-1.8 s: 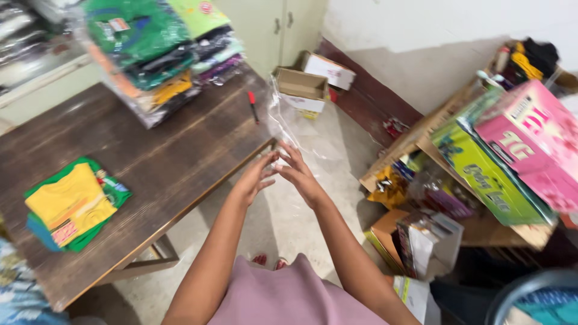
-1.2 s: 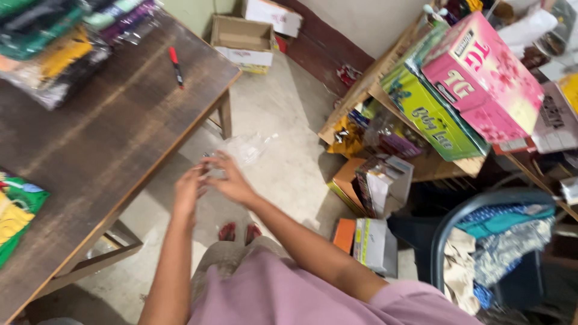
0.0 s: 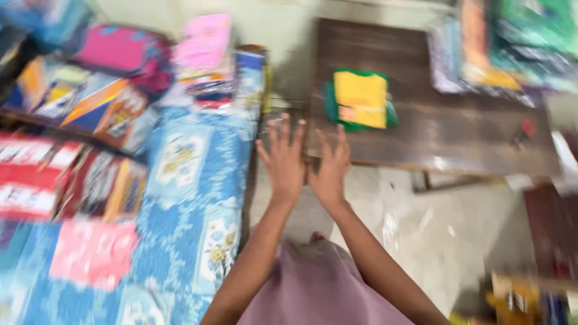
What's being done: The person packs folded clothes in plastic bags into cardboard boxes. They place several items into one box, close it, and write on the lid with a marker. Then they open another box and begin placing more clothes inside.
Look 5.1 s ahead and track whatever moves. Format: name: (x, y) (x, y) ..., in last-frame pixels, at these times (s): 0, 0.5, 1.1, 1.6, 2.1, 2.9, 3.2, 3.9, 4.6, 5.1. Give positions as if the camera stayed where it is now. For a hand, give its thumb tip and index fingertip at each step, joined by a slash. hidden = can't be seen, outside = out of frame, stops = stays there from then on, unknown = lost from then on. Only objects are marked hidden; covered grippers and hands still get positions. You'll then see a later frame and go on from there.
mattress with blue floral sheet: (172, 226) (172, 226) (172, 226) (172, 226) (172, 226) (172, 226) (172, 226) (172, 226) outside outside
left hand: (297, 152)/(300, 122) (235, 143)/(227, 114) (230, 140)/(221, 120) (218, 218)/(199, 205) (223, 314)/(196, 314) outside outside outside outside outside
right hand: (308, 163)/(320, 132) (244, 144)/(238, 120) (230, 139)/(226, 124) (219, 217)/(207, 206) (224, 313)/(210, 305) outside outside outside/(126, 317) outside outside

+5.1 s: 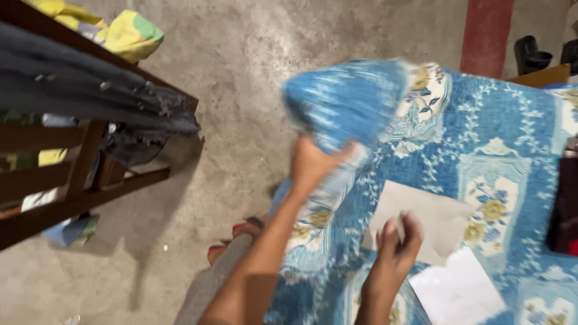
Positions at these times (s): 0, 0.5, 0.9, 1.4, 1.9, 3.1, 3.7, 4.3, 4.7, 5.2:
clear plastic bag with Haya label: hidden (393, 203) (377, 170) (362, 172) (353, 180) (358, 177) (371, 165) outside stops
mattress with blue floral sheet: (406, 158) (457, 232) (431, 236) (440, 261) (459, 279) (484, 264) (473, 266) (481, 255) (481, 255) (425, 304)
white plastic packet with black and red logo: hidden hidden (417, 195) (400, 213) (408, 222) (395, 224) (395, 224) (365, 201) (358, 198) (349, 188)
left hand: (351, 148)/(330, 138) outside (350, 184)/(339, 182) (319, 176)/(320, 153) (392, 315)/(403, 275) (343, 203)/(328, 186) (330, 193)/(324, 169) (317, 186)/(344, 171) (314, 191)/(345, 175) (345, 264)/(365, 263)
right hand: (391, 227)/(408, 217) outside outside outside (433, 203)/(443, 184) (424, 229)/(440, 243) (388, 248)/(401, 240) (380, 149)/(417, 130) (430, 307)/outside outside

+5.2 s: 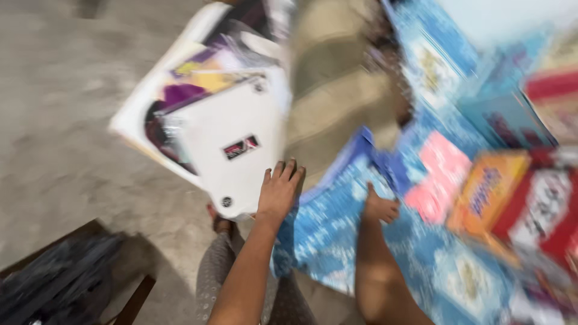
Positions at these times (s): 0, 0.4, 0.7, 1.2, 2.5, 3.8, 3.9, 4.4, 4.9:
mattress with blue floral sheet: (352, 144) (346, 160) (338, 122) (245, 92) (414, 244) stops
left hand: (288, 184)/(298, 168) (322, 213)/(329, 193) (303, 156)/(281, 127) (84, 161)/(86, 160) (53, 35)/(53, 24) (66, 34)/(41, 7) (59, 12)/outside outside outside
right hand: (367, 176)/(407, 198) (363, 184)/(383, 176) (297, 168)/(310, 159) (88, 234)/(110, 206) (72, 52)/(74, 43) (110, 15)/(118, 14) outside (180, 36)/(213, 24) outside

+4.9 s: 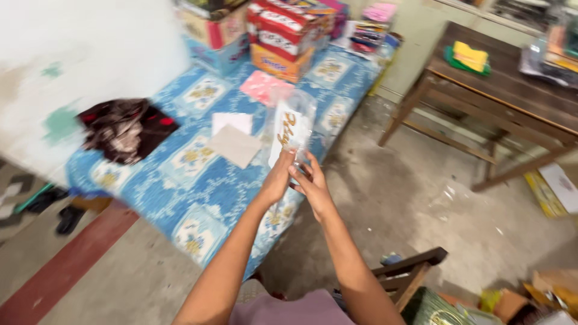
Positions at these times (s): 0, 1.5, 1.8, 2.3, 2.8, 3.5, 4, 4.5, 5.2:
folded yellow and green shirts: (468, 58) (468, 58) (468, 58) (468, 58) (468, 58) (463, 72) (472, 67) (489, 75) (498, 59)
clear plastic bag with Haya label: (291, 131) (468, 90) (490, 68) (487, 32) (501, 3) (481, 20) (478, 24) (477, 24) (513, 14)
left hand: (289, 153)/(294, 147) (440, 60)/(418, 50) (425, 65)/(424, 74) (444, 46)/(443, 50) (481, 51)/(486, 29) (457, 44)/(455, 40) (461, 53)/(461, 46) (462, 56)/(463, 51) (494, 47)/(499, 46)
right hand: (294, 169)/(303, 153) (444, 115)/(460, 111) (470, 96)/(486, 92) (490, 59)/(498, 50) (498, 34)/(496, 39) (462, 80)/(467, 81) (458, 84)/(465, 69) (484, 87)/(486, 80) (494, 64)/(482, 66)

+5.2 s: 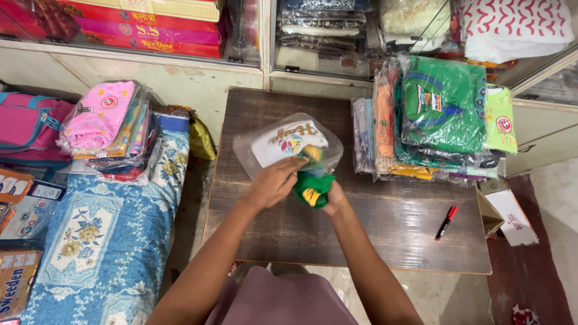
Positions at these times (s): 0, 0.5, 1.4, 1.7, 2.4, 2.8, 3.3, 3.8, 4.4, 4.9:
folded yellow and green shirts: (313, 179) (289, 157) (291, 179) (296, 188) (301, 203) (296, 231) (305, 200) (271, 190) (155, 253) (89, 277)
clear plastic bag with Haya label: (289, 147) (294, 167) (294, 186) (297, 196) (308, 205) (301, 220) (304, 191) (268, 177) (151, 250) (83, 278)
left hand: (296, 174)/(306, 159) (294, 211)/(308, 198) (263, 222)/(265, 228) (269, 245)/(275, 223) (304, 227)/(294, 201) (290, 179)/(271, 170) (262, 165)/(249, 151) (237, 197)/(233, 163) (70, 270)/(81, 259) outside/(41, 320)
right hand: (317, 167)/(304, 167) (285, 178)/(288, 171) (292, 201)/(295, 191) (319, 250)/(317, 235) (352, 241)/(371, 236) (339, 205)/(346, 206) (367, 187)/(368, 188) (326, 190)/(322, 172) (189, 179)/(181, 181) (90, 216)/(92, 216)

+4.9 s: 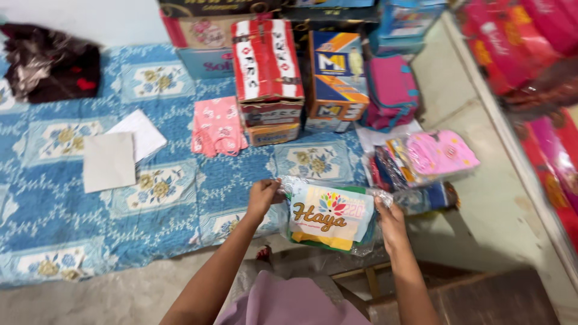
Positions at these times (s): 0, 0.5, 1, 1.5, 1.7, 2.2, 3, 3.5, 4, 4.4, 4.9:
folded yellow and green shirts: (330, 218) (318, 194) (326, 173) (326, 173) (326, 173) (326, 173) hidden hidden hidden hidden hidden
clear plastic bag with Haya label: (330, 215) (317, 190) (323, 169) (323, 169) (323, 169) (323, 169) hidden hidden hidden hidden hidden
left hand: (279, 179)/(281, 187) (270, 182)/(261, 181) (271, 199)/(270, 202) (292, 187)/(290, 188) (315, 204)/(315, 204) outside outside outside outside outside outside
right hand: (378, 199)/(372, 196) (340, 165)/(340, 171) (341, 159)/(354, 160) (315, 198)/(321, 196) (326, 218)/(329, 215) outside outside outside outside outside outside

